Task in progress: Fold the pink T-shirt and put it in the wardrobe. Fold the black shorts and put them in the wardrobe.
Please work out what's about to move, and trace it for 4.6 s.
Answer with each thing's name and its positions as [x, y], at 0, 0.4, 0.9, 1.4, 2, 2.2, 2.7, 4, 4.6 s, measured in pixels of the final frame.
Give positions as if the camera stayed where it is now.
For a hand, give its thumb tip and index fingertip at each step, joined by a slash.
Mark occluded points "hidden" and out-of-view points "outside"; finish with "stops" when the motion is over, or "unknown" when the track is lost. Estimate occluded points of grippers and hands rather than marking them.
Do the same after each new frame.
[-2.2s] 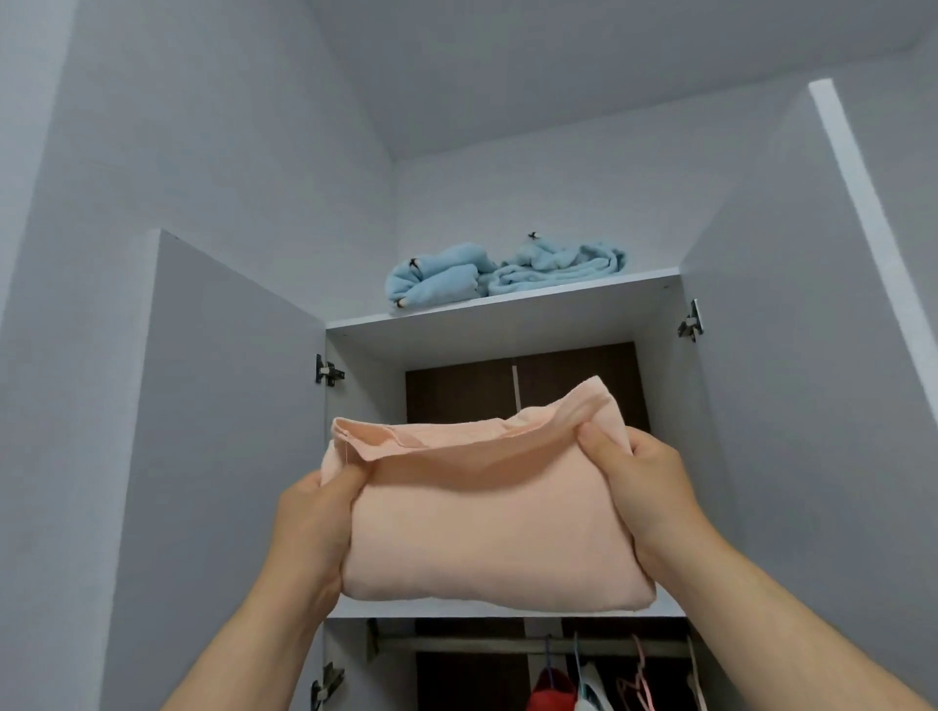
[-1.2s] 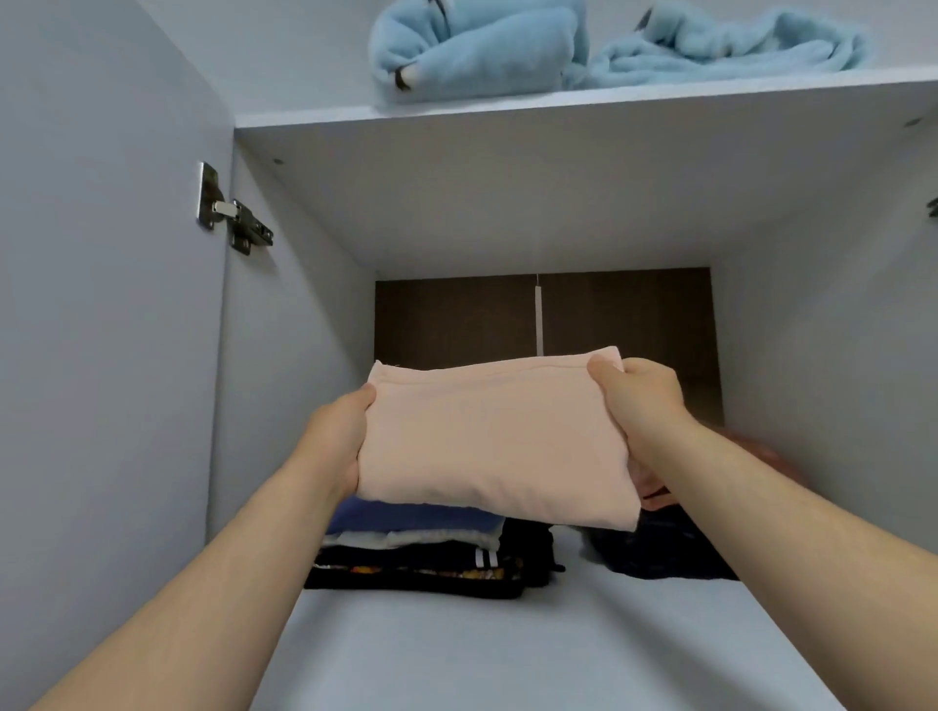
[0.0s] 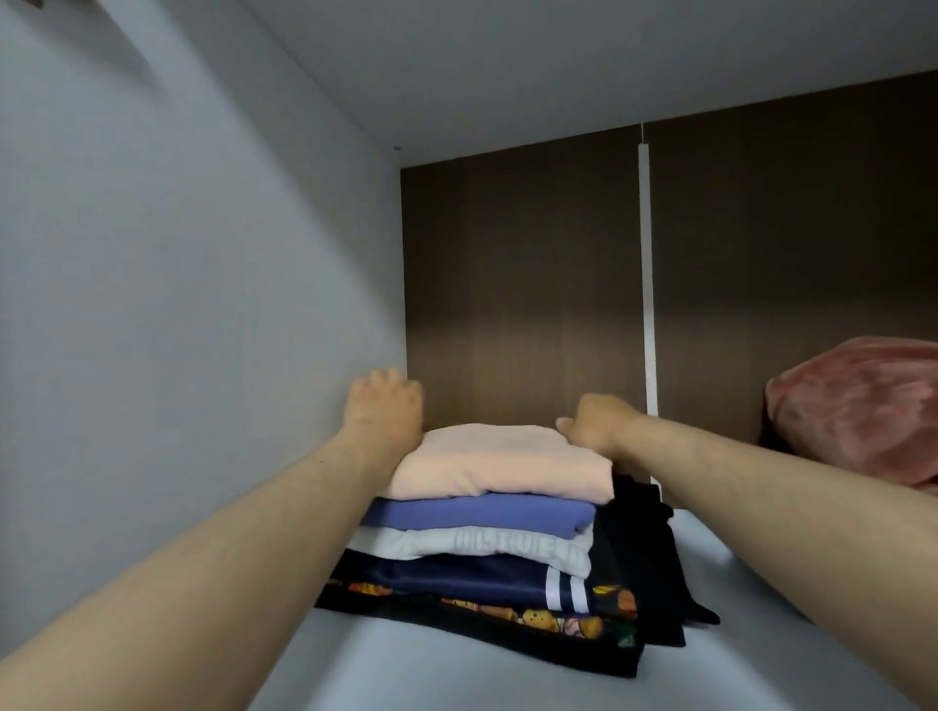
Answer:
pink T-shirt: [498, 463] [482, 484] [482, 484] [482, 484] [482, 484] [482, 484] hidden hidden hidden
left hand: [420, 408]/[408, 391] [484, 450]/[484, 477] [481, 447]/[479, 460] [414, 489]/[415, 501] unknown
right hand: [555, 417]/[581, 438] [495, 446]/[499, 450] [509, 447]/[515, 447] [611, 547]/[614, 565] unknown

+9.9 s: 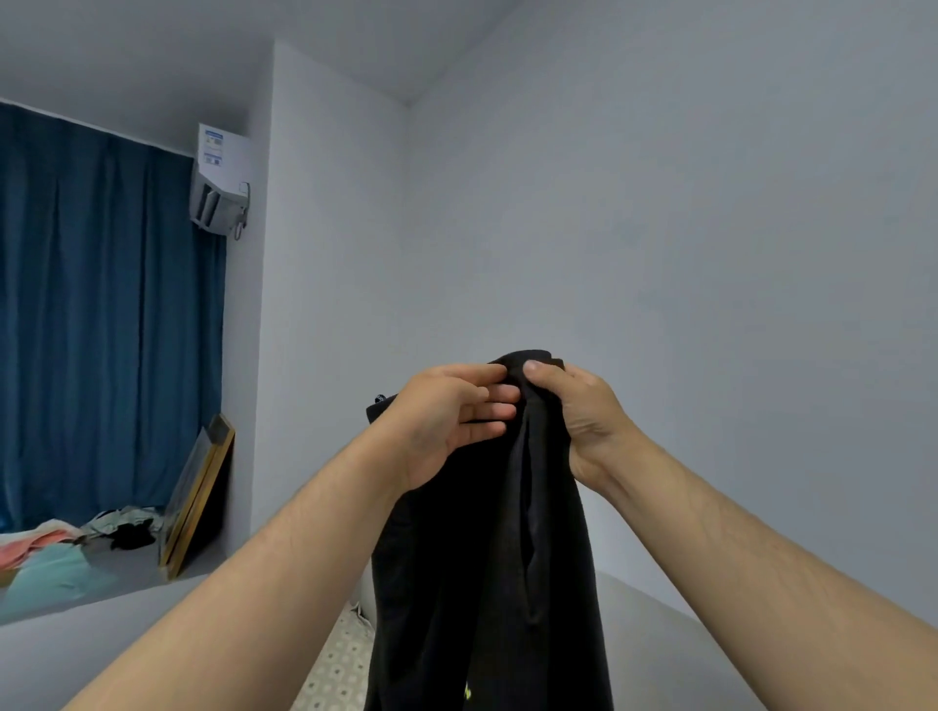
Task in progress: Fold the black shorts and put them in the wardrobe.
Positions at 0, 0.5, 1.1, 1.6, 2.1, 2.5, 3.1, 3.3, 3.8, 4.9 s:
black shorts with yellow print: [495, 550] [517, 535] [453, 533] [533, 503] [492, 571] [488, 597] [492, 606] [503, 577] [505, 544] [531, 508]
left hand: [477, 400]/[506, 380] [461, 438]/[468, 446] [441, 385]/[435, 387] [461, 456]/[460, 439] [468, 450]/[486, 451] [455, 449]/[470, 462] [416, 457]/[424, 463] [431, 461]/[419, 412] [425, 435]/[432, 424] [439, 396]/[440, 391]
right hand: [520, 369]/[513, 378] [559, 368]/[538, 372] [519, 451]/[510, 445] [542, 318]/[511, 335] [584, 405]/[510, 453] [516, 510]/[494, 526] [554, 445]/[553, 438] [564, 465]/[556, 447] [584, 438]/[585, 429] [593, 395]/[602, 389]

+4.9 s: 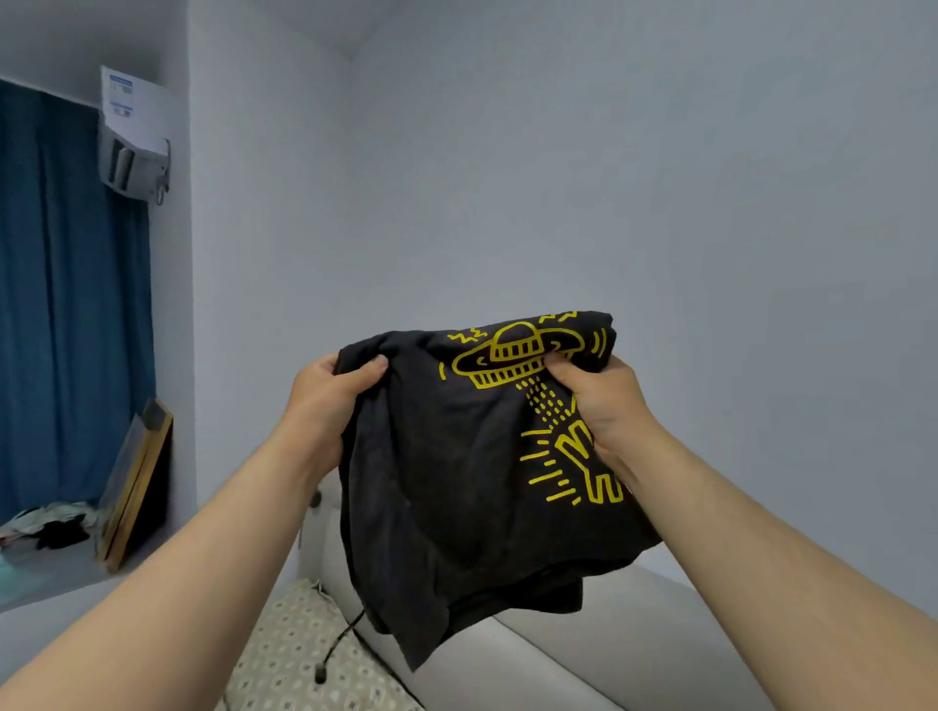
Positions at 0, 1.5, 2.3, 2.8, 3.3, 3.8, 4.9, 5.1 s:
black shorts with yellow print: [484, 469] outside hidden hidden hidden hidden hidden hidden
left hand: [386, 362]/[388, 357] outside unknown

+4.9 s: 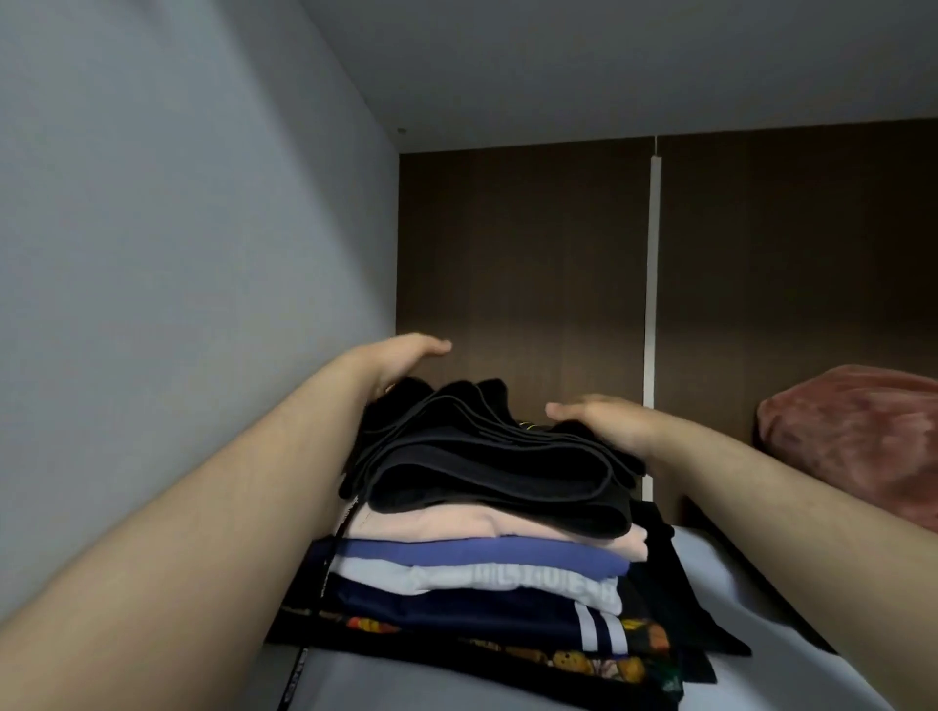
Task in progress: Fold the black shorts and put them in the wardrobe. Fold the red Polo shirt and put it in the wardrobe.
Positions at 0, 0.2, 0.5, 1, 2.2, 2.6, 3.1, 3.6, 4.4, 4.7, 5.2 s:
black shorts with yellow print: [491, 457] [500, 494] [500, 494] [466, 501] [482, 488] [484, 485] [503, 490] [503, 490] [503, 490] hidden hidden
left hand: [457, 353]/[443, 376] [479, 441]/[482, 458] [432, 462]/[442, 464] [297, 604]/[297, 624] [442, 411]/[459, 421] [474, 378]/[480, 376] [516, 430]/[494, 457] [463, 502]/[464, 480] unknown
right hand: [541, 412]/[547, 434] [503, 447]/[497, 466] [529, 474]/[529, 449] [551, 462]/[545, 481] [553, 486]/[528, 465] [554, 490]/[527, 467] [542, 518]/[524, 476] [549, 518]/[534, 508] unknown

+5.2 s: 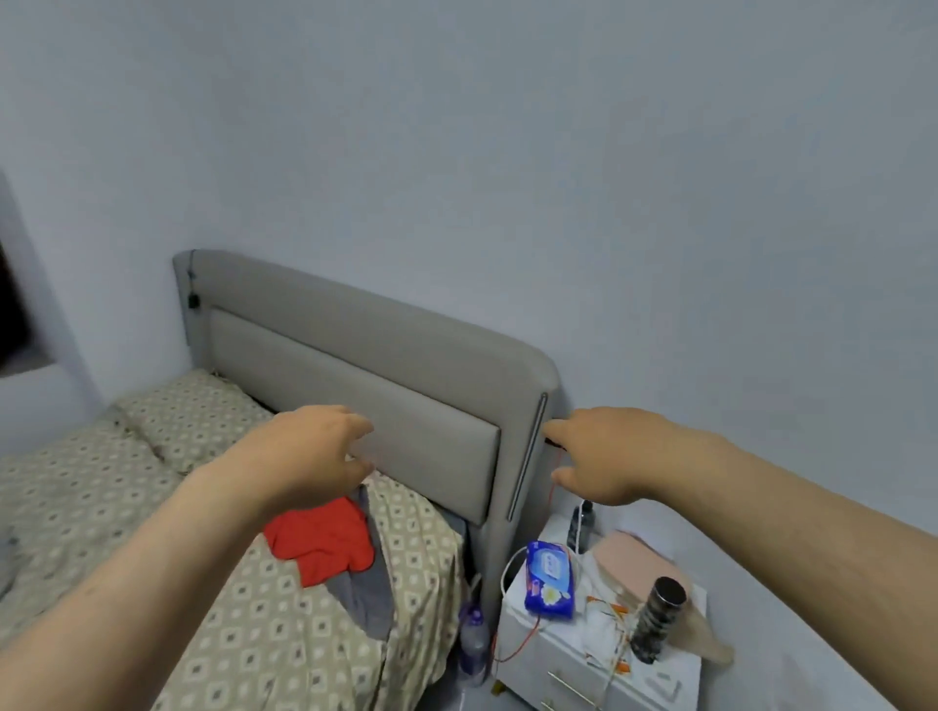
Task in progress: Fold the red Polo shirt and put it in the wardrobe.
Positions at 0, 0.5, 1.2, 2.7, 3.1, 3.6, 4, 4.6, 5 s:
red polo shirt: [322, 537] [322, 537] [297, 497] [244, 259] [207, 186] [253, 208] [218, 205] [255, 196] [240, 192]
left hand: [375, 457]/[373, 428] [249, 486]/[247, 473] [296, 550]/[297, 551] [191, 160]/[194, 150] [217, 178]/[186, 140] [218, 182]/[218, 168] [187, 139]/[191, 132] [162, 177]/[133, 171] [206, 224]/[214, 227]
right hand: [549, 463]/[547, 434] [362, 454]/[365, 445] [349, 539]/[344, 541] [258, 271]/[259, 273] [230, 139]/[220, 127] [206, 69]/[193, 87] [232, 169]/[233, 188] [192, 61]/[182, 41] [205, 68]/[187, 41]

